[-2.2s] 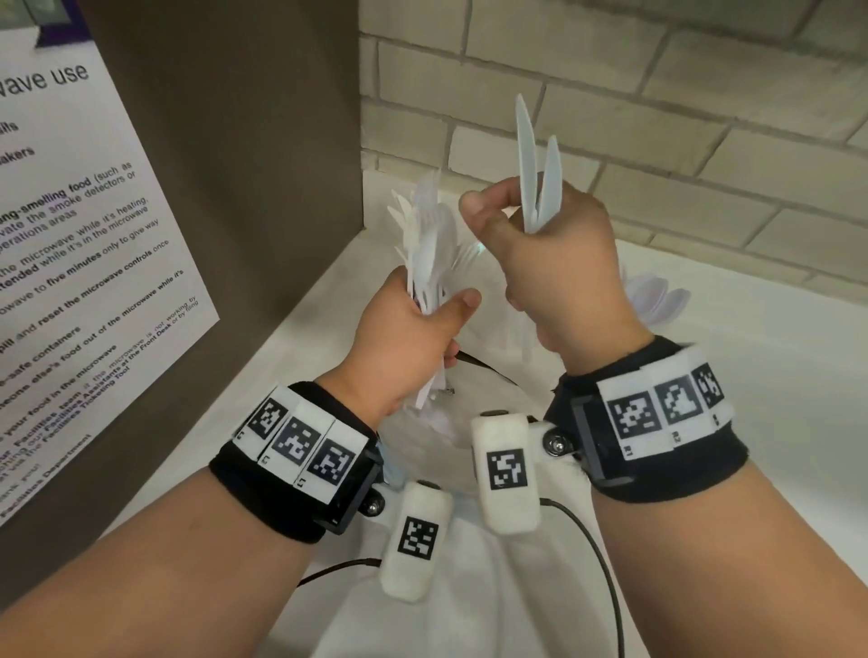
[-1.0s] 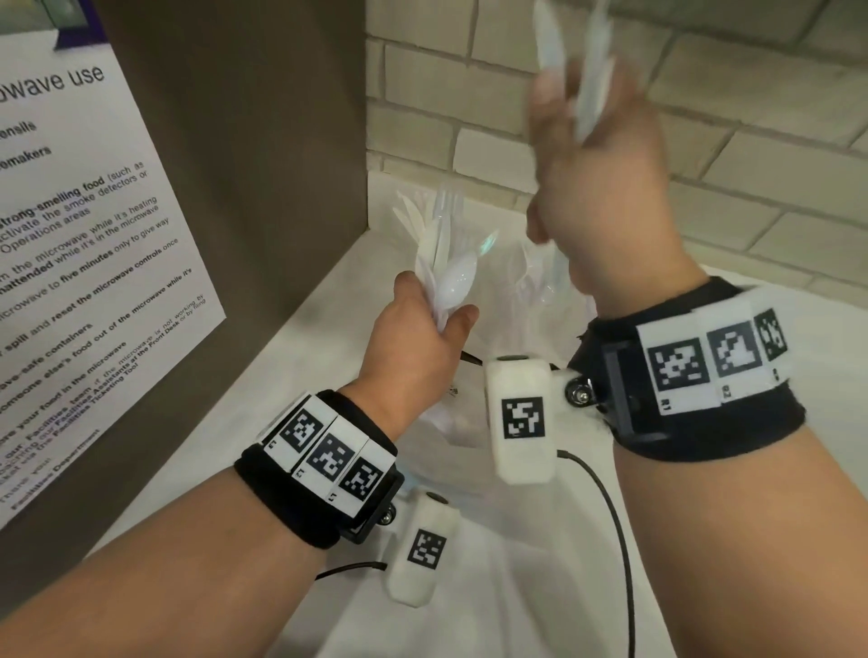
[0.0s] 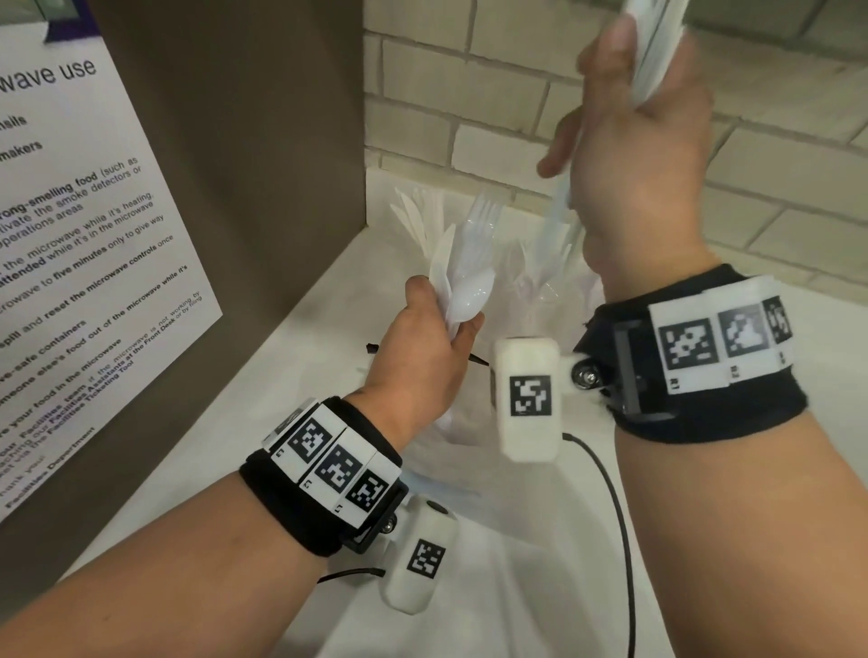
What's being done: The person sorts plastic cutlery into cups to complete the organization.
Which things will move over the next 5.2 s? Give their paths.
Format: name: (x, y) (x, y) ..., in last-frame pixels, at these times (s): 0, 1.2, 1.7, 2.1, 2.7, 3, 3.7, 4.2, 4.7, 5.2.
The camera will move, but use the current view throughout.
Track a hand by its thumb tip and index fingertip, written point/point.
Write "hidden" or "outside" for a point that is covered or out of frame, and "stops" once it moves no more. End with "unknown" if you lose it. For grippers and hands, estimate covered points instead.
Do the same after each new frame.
bunch of mixed plastic cutlery: (458, 292) (473, 291) (451, 300) (451, 319) (435, 306) (375, 260) (354, 247) (416, 254) (433, 289) (441, 294)
bunch of white plastic knives: (631, 95) (540, 147) (697, 81) (532, 199) (558, 178) (515, 116) (439, 205) hidden hidden hidden
bunch of white plastic forks: hidden hidden hidden hidden hidden hidden hidden hidden (525, 209) (481, 257)
left hand: (477, 309)/(444, 302) (491, 307)/(461, 291) (489, 308)/(476, 324) (500, 315)/(511, 323) (480, 292)/(476, 294) (410, 235)/(409, 246) (391, 227)/(388, 237) (464, 247)/(470, 243) (474, 271)/(481, 281) (492, 286)/(500, 273)
right hand: (617, 16)/(591, 49) (501, 156)/(495, 153) (684, 3)/(659, 33) (470, 202)/(469, 204) (512, 154)/(510, 189) (483, 82)/(489, 113) (432, 160)/(434, 165) (426, 209)/(442, 257) (490, 188)/(486, 200) (456, 248)/(452, 264)

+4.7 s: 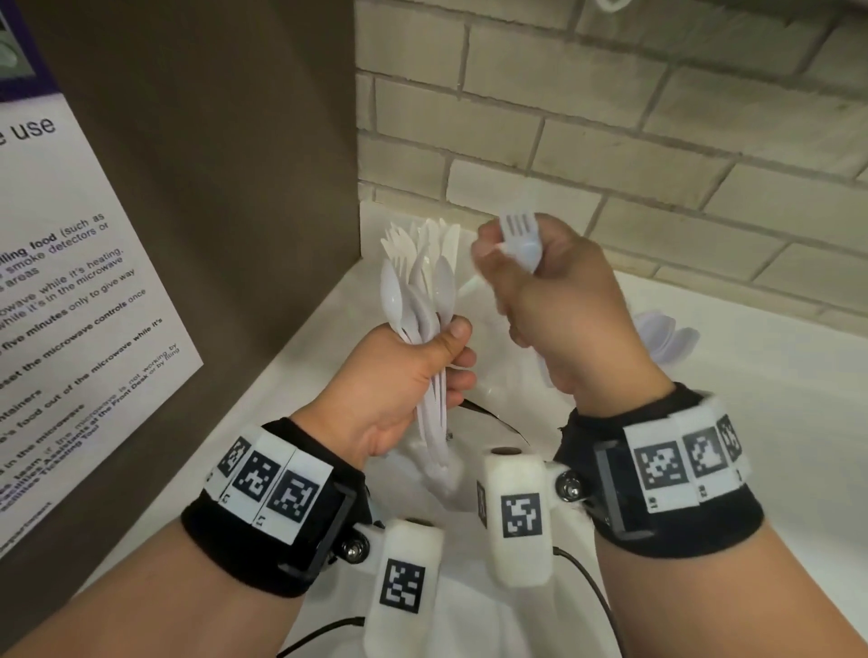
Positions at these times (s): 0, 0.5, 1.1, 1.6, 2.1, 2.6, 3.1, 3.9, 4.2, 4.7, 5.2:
bunch of mixed plastic cutlery: (426, 339) (434, 347) (427, 342) (421, 340) (437, 348) (434, 355) (420, 357) (404, 352) (407, 363) (418, 362) (408, 357)
bunch of white plastic forks: (522, 258) (476, 306) (484, 317) (488, 328) (513, 310) (549, 284) (466, 290) (449, 275) (430, 296) (440, 310) (509, 307)
left hand: (469, 321)/(477, 330) (488, 340)/(496, 323) (444, 310)/(467, 311) (443, 322)/(457, 310) (474, 337)/(482, 338) (472, 339)/(480, 347) (467, 353)/(470, 349) (408, 301)/(426, 320) (402, 293)/(440, 306) (405, 300)/(459, 311) (417, 308)/(434, 305)
right hand: (484, 237)/(481, 247) (449, 297)/(445, 313) (472, 287)/(455, 304) (484, 285)/(469, 296) (514, 264)/(496, 262) (528, 250)/(535, 243) (421, 292)/(437, 284) (415, 284)/(429, 241) (390, 337)/(408, 317) (404, 357)/(418, 335) (472, 316)/(485, 296)

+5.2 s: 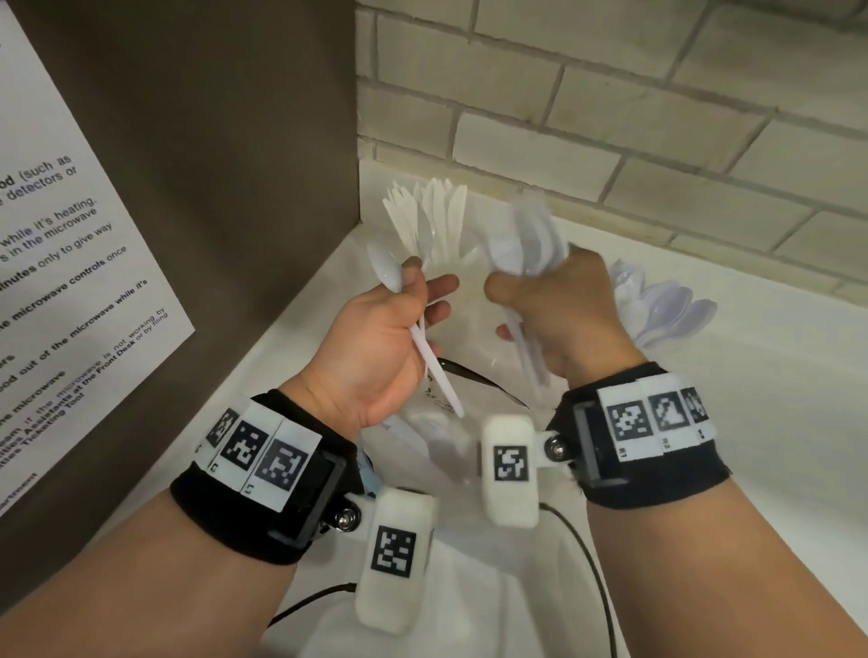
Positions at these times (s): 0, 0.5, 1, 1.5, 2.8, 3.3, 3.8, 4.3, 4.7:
bunch of mixed plastic cutlery: (414, 326) (417, 315) (416, 315) (421, 325) (673, 269) hidden hidden hidden hidden
bunch of white plastic forks: (526, 271) (592, 201) (552, 236) (519, 282) hidden hidden hidden hidden hidden
clear plastic bag: (448, 448) (448, 448) (448, 448) (448, 448) (474, 469) (452, 476) (439, 472) (432, 469) (427, 470)
thick bunch of mixed plastic cutlery: (441, 445) (441, 445) (441, 445) (441, 445) (441, 445) (441, 445) (406, 481) (422, 437) (418, 433)
left hand: (423, 273)/(441, 269) (419, 266)/(450, 264) (409, 262)/(445, 263) (429, 264)/(450, 285) (454, 394)/(462, 393) (417, 420)/(441, 395) (361, 499)/(418, 376) (367, 441)/(415, 366) (383, 419)/(421, 361)
right hand: (482, 282)/(496, 261) (553, 194)/(581, 171) (505, 226)/(556, 197) (548, 216)/(536, 206) (696, 294)/(680, 243) (455, 413)/(450, 402) (404, 525)/(424, 436) (418, 478)/(437, 444) (419, 487)/(424, 427)

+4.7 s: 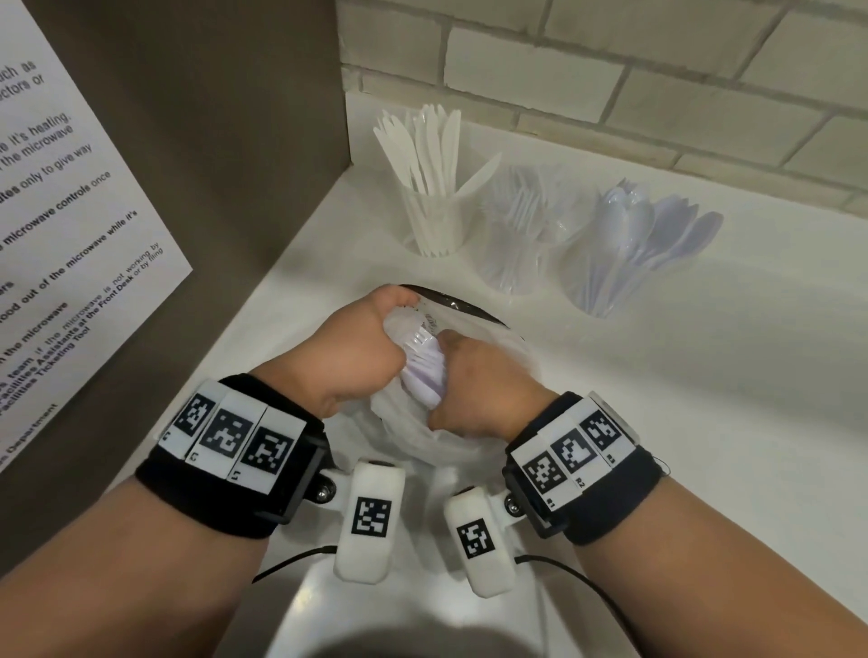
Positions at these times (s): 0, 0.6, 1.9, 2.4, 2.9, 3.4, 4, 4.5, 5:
clear plastic bag: (434, 387) (426, 387) (437, 351) stops
thick bunch of mixed plastic cutlery: (423, 364) (453, 342) (504, 160) (466, 187) (398, 234) (386, 235) (353, 245) (388, 278) (389, 287)
left hand: (388, 350)/(422, 294) (388, 317)/(405, 321) (411, 247)/(447, 267) (404, 249)/(452, 262) (443, 231)/(403, 165) (415, 179)/(357, 130) (392, 225)/(407, 231) (424, 283)/(445, 254) (430, 289)/(446, 271)
right hand: (428, 414)/(429, 359) (446, 372)/(458, 353) (449, 159)/(466, 135) (406, 207)/(413, 220) (377, 312)/(381, 272) (380, 322)/(403, 316) (418, 213)/(437, 227) (428, 156)/(437, 142) (409, 203)/(414, 214)

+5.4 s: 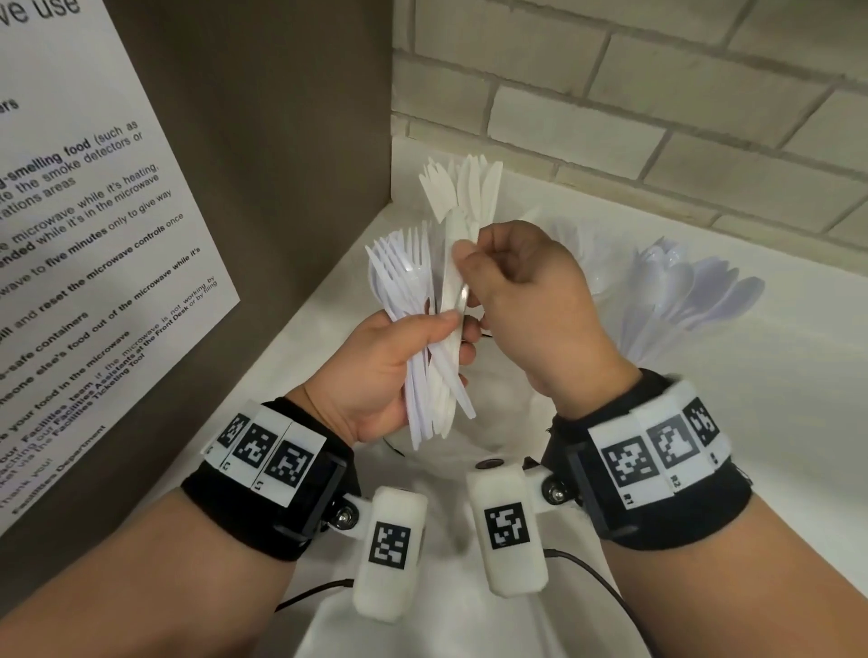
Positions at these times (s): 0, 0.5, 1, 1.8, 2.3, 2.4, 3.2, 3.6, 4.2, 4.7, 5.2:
thick bunch of mixed plastic cutlery: (418, 332) (420, 330) (427, 336) (438, 343) (432, 339) (432, 338) (436, 331) (402, 306) (362, 278) (383, 288) (446, 317)
small bunch of white plastic knives: (452, 312) (488, 306) (554, 195) (504, 224) (541, 196) (544, 202) (562, 195) (601, 98) (497, 163) (482, 199) hidden
left hand: (455, 319)/(481, 307) (456, 311)/(486, 285) (462, 333)/(483, 299) (474, 348)/(483, 347) (467, 336)/(475, 350) (465, 336)/(475, 347) (479, 324)/(489, 325) (440, 283)/(448, 302) (392, 245)/(399, 260) (413, 259)/(423, 278) (479, 284)/(502, 310)
right hand: (455, 243)/(464, 259) (515, 228)/(506, 247) (489, 156)/(501, 171) (476, 233)/(522, 254) (505, 192)/(539, 224) (492, 192)/(504, 220) (517, 171)/(524, 180) outside/(605, 3) (473, 161)/(488, 145) (510, 147)/(511, 105) (497, 229)/(484, 260)

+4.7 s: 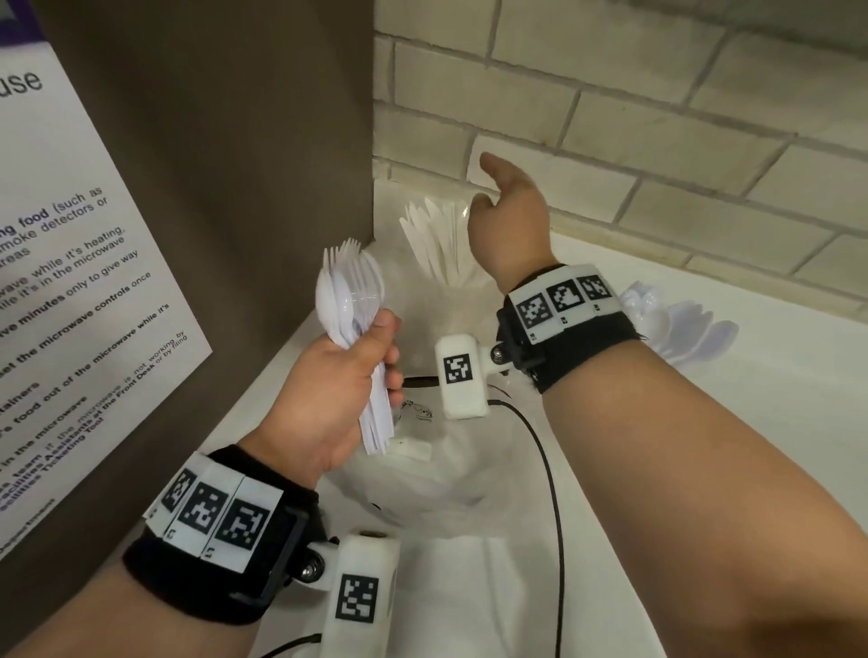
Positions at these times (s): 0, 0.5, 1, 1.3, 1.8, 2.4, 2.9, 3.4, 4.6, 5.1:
thick bunch of mixed plastic cutlery: (361, 339) (424, 371) (424, 385) (414, 389) (425, 410) (420, 412) (402, 417) (407, 401) (414, 393) (439, 385)
small bunch of white plastic forks: hidden (462, 329) (509, 348) (522, 334) (510, 359) (502, 360) (505, 356) (702, 200) (535, 294) hidden
left hand: (391, 311)/(402, 328) (456, 340)/(481, 360) (466, 362)/(482, 361) (448, 352)/(479, 362) (461, 368)/(504, 402) (460, 368)/(492, 403) (451, 372)/(502, 380) (450, 358)/(494, 375) (453, 346)/(496, 365) (497, 394)/(486, 403)
right hand: (487, 196)/(488, 156) (473, 286)/(461, 313) (455, 329)/(468, 333) (508, 302)/(490, 314) (457, 338)/(445, 366) (455, 345)/(453, 355) (503, 313)/(491, 323) (714, 170)/(730, 146) (555, 267)/(558, 239) (498, 282)/(500, 275)

